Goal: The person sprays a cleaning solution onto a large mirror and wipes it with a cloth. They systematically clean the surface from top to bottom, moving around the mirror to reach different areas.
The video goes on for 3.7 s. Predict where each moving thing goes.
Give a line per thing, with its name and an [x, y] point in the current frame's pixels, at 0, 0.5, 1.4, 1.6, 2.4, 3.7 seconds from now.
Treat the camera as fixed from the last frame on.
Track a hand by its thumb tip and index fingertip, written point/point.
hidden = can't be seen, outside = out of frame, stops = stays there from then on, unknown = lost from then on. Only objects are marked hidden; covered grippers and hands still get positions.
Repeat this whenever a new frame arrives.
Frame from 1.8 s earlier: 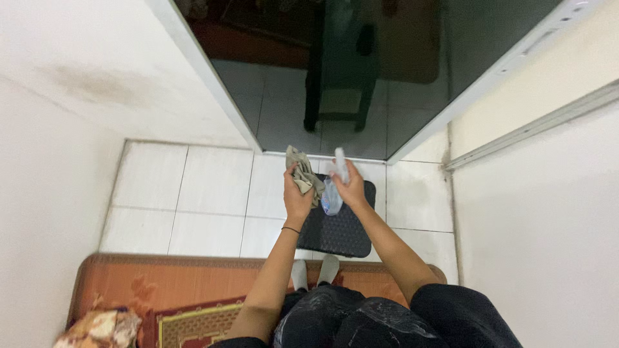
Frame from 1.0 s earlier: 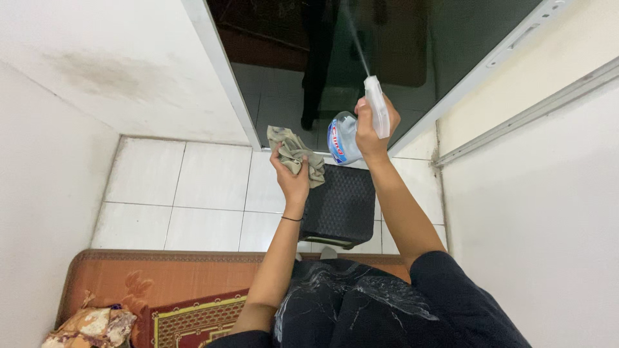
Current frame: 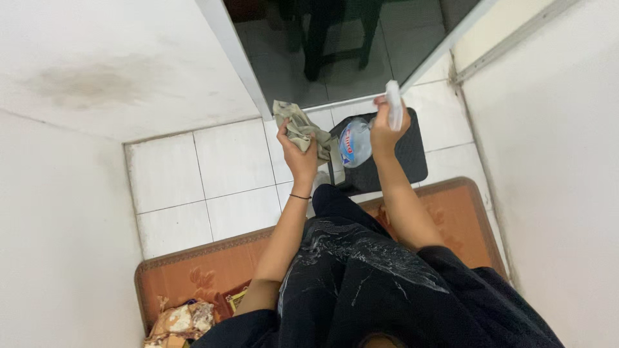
grey-green cloth: [301, 130] [317, 118] [346, 115] [379, 113] [400, 124] [433, 151]
clear spray bottle with blue label: [364, 135] [380, 136] [381, 149] [411, 131] [425, 138] [450, 177]
black and green plastic stool: [379, 155] [379, 155] [379, 155] [379, 155] [379, 155] [457, 171]
left hand: [313, 134]/[288, 120] [328, 125]/[306, 107] [354, 124]/[337, 101] [383, 128]/[364, 100] [398, 130]/[396, 115] [438, 152]/[429, 138]
right hand: [386, 103]/[379, 101] [406, 103]/[400, 102] [401, 117]/[397, 118] [426, 110]/[432, 108] [417, 156]/[447, 146] [463, 197]/[474, 209]

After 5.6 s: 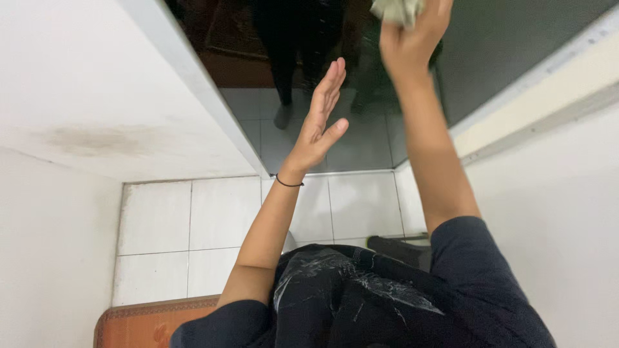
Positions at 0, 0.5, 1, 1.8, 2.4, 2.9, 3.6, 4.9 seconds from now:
grey-green cloth: hidden [291, 88] outside outside [225, 66] [198, 41] outside [257, 64]
left hand: [349, 122]/[335, 65] [264, 119]/[251, 89] [246, 80]/[225, 41] [222, 92]/[198, 63] [212, 118]/[192, 95] [200, 114]/[178, 92] [171, 99]/[142, 75] [241, 123]/[223, 102]

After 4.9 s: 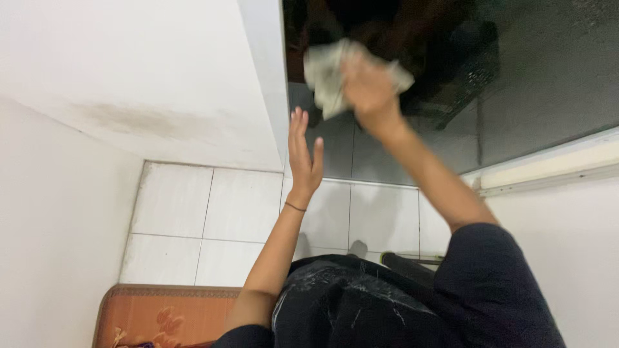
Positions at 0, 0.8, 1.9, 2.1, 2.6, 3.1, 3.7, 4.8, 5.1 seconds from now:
grey-green cloth: [343, 75] [450, 25] [497, 50] [436, 104] [430, 134] [547, 26] [485, 126] outside [609, 38]
left hand: [319, 137]/[305, 113] [387, 113]/[375, 86] [458, 108]/[455, 81] [433, 132]/[425, 109] [423, 151]/[415, 130] [483, 118]/[482, 91] [473, 148]/[471, 122] [471, 124]/[467, 95] [446, 115]/[437, 85]
right hand: [352, 91]/[349, 87] [476, 30]/[476, 9] [520, 60]/[513, 40] [444, 110]/[437, 100] [441, 138]/[429, 134] [562, 55]/[561, 39] [492, 130]/[482, 128] outside [595, 63]/outside

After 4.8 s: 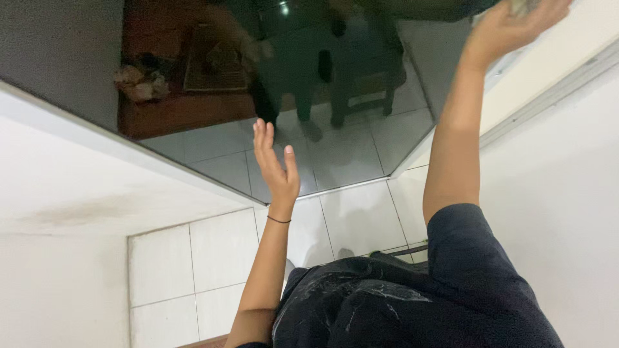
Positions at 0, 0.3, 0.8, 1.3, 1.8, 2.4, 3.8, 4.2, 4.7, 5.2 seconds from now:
grey-green cloth: [517, 9] [366, 33] [498, 37] [277, 102] [506, 30] [227, 100] [248, 115] [268, 107] [241, 137] [215, 110]
left hand: [287, 147]/[269, 124] [273, 143]/[250, 121] [276, 137]/[245, 118] [271, 141]/[248, 124] [275, 138]/[246, 120] [285, 138]/[261, 121] [293, 144]/[274, 126] [305, 143]/[286, 122] [229, 161]/[203, 143] [208, 179]/[197, 156]
right hand: outside [373, 55]/[395, 36] [482, 45]/[515, 27] [299, 110]/[300, 102] [500, 27]/[538, 5] [246, 100]/[232, 91] [255, 118]/[248, 110] [276, 110]/[268, 101] [256, 140]/[244, 135] [237, 108]/[231, 101]

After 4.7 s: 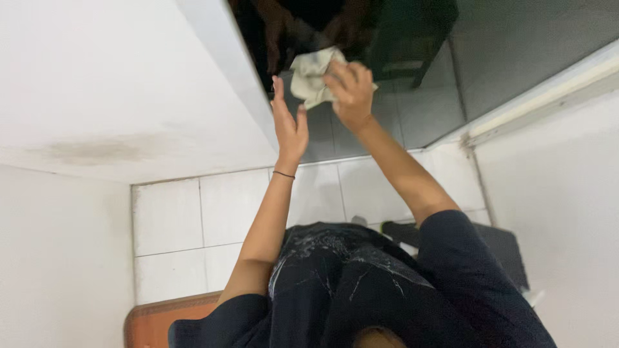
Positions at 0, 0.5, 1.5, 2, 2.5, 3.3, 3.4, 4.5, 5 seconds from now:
grey-green cloth: [319, 77] [297, 40] [293, 137] [300, 155] [304, 128] [304, 137] [304, 138] [305, 150] [316, 165]
left hand: [302, 104]/[278, 79] [272, 122]/[262, 95] [288, 155]/[278, 144] [287, 162]/[281, 149] [286, 161]/[280, 148] [286, 164]/[280, 149] [287, 164]/[281, 150] [292, 163]/[291, 157] [294, 171]/[297, 163]
right hand: [334, 83]/[325, 75] [324, 41]/[322, 31] [293, 138]/[297, 138] [301, 156]/[300, 154] [318, 129]/[320, 127] unknown

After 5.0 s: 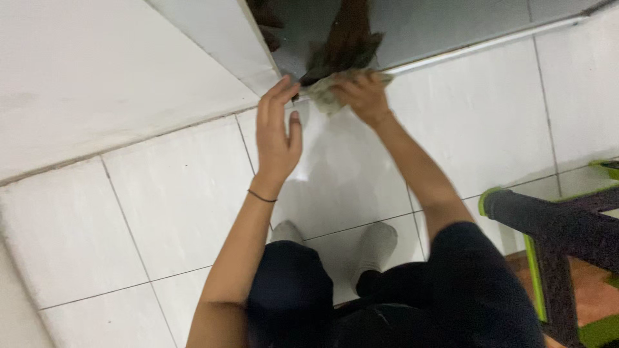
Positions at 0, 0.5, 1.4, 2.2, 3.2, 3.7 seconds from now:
grey-green cloth: [339, 89] [384, 40] [310, 43] [248, 78] [266, 95] hidden
left hand: [290, 113]/[296, 87] [286, 111]/[289, 80] [261, 118]/[252, 94] [207, 118]/[196, 93] [224, 113]/[215, 88] unknown
right hand: [339, 93]/[332, 90] [360, 32]/[361, 27] [348, 23]/[345, 9] [239, 76]/[238, 79] [258, 105]/[252, 96] unknown

